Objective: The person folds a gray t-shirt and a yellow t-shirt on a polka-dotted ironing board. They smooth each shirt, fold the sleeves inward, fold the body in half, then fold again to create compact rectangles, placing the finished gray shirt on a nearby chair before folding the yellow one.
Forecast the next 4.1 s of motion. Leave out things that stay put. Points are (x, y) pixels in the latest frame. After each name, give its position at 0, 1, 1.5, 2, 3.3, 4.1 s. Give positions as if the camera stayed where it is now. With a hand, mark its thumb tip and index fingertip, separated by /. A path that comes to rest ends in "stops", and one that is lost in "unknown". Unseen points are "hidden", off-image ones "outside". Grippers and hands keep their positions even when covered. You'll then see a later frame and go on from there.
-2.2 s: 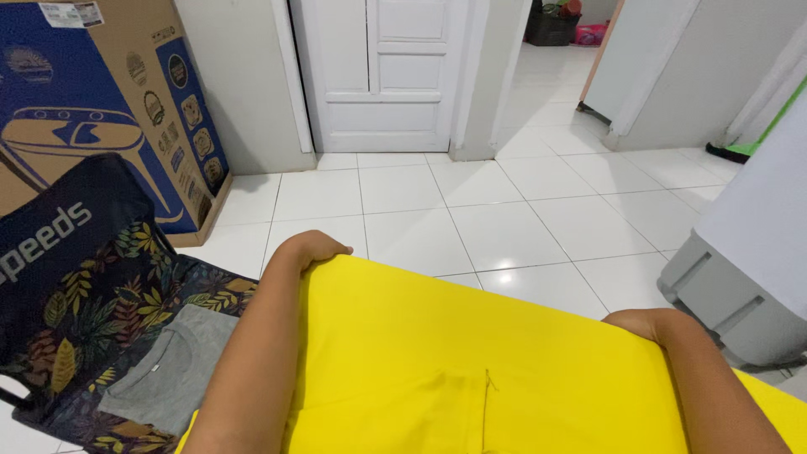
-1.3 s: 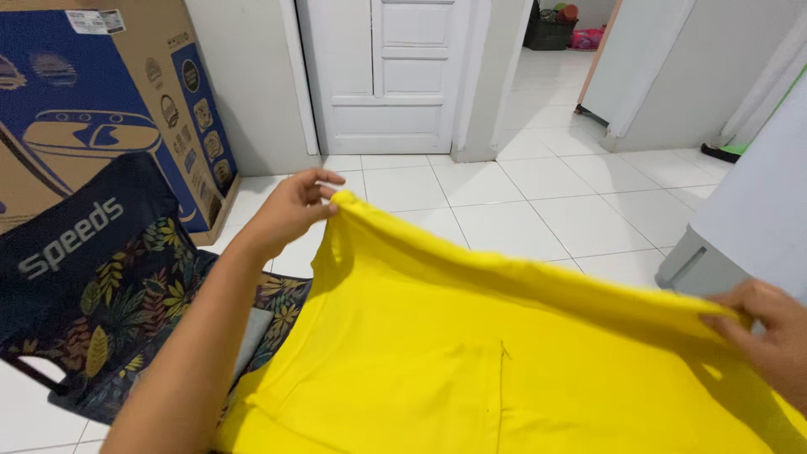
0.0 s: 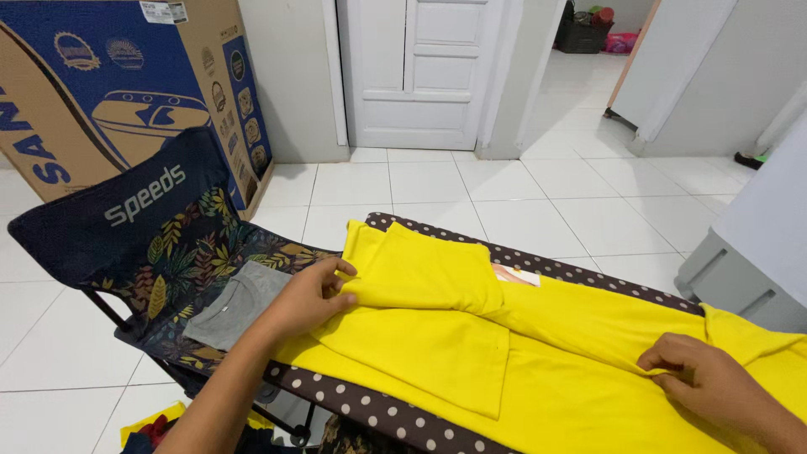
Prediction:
yellow t-shirt: (542, 351) (531, 337) (525, 342) (546, 366) (569, 372) (551, 370)
left hand: (357, 298)/(353, 272) (351, 226)/(343, 207) (381, 225)/(381, 224) (382, 314)/(390, 306) (507, 345)/(520, 330) (499, 337)/(508, 334)
right hand: (652, 374)/(644, 365) (477, 278)/(494, 258) (479, 279)/(465, 252) (581, 411)/(560, 395) outside outside

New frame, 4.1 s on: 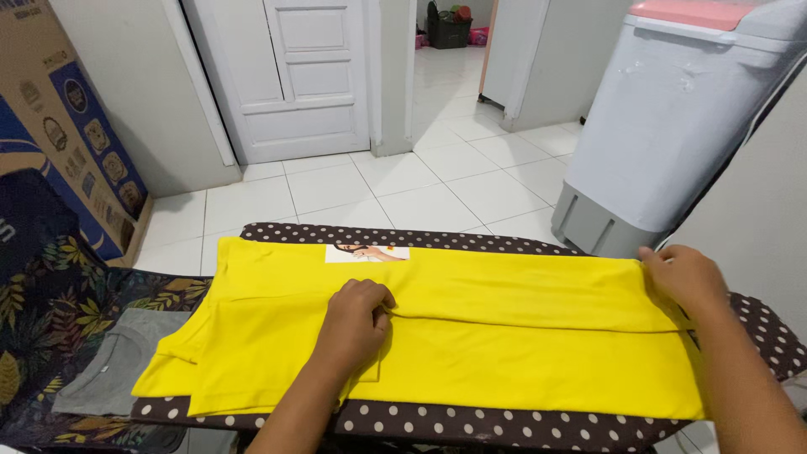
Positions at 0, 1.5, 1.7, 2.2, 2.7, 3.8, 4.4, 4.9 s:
yellow t-shirt: (441, 328) (441, 333) (430, 326) (435, 332) (439, 318) (416, 326) (417, 333) (431, 328)
left hand: (380, 311)/(387, 306) (382, 312)/(387, 306) (385, 313)/(387, 301) (238, 255)/(221, 244) (244, 232)/(226, 224) (230, 397)/(208, 415) (258, 401)/(258, 381) (241, 282)/(253, 290)
right hand: (645, 256)/(661, 269) (692, 338)/(694, 331) (636, 308)/(630, 286) (357, 283)/(352, 262) (411, 249)/(404, 240) (367, 403)/(348, 391) (318, 441)/(310, 355) (268, 392)/(250, 376)

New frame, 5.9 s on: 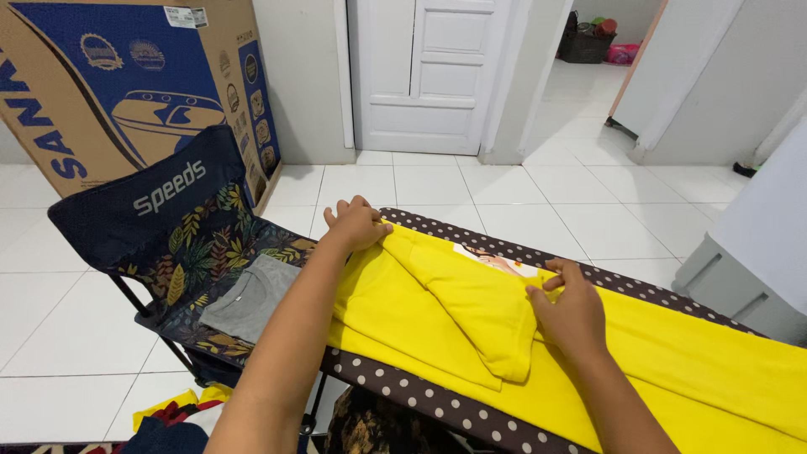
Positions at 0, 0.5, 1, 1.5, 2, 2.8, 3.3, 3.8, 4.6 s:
yellow t-shirt: (549, 353) (568, 343) (560, 339) (543, 351) (548, 351) (543, 338) (480, 330) (488, 335) (454, 313)
left hand: (390, 229)/(379, 223) (379, 222)/(373, 225) (390, 230)/(390, 211) (540, 341)/(533, 303) (537, 340)/(530, 303) (540, 324)/(543, 301) (495, 269)/(524, 285) (520, 329)/(522, 263) (402, 249)/(413, 203)
right hand: (529, 289)/(547, 269) (502, 368)/(510, 363) (515, 382)/(515, 363) (785, 408)/outside outside (714, 290)/(710, 266) (501, 322)/(513, 281) (697, 312)/(692, 302) (680, 314)/(682, 307)

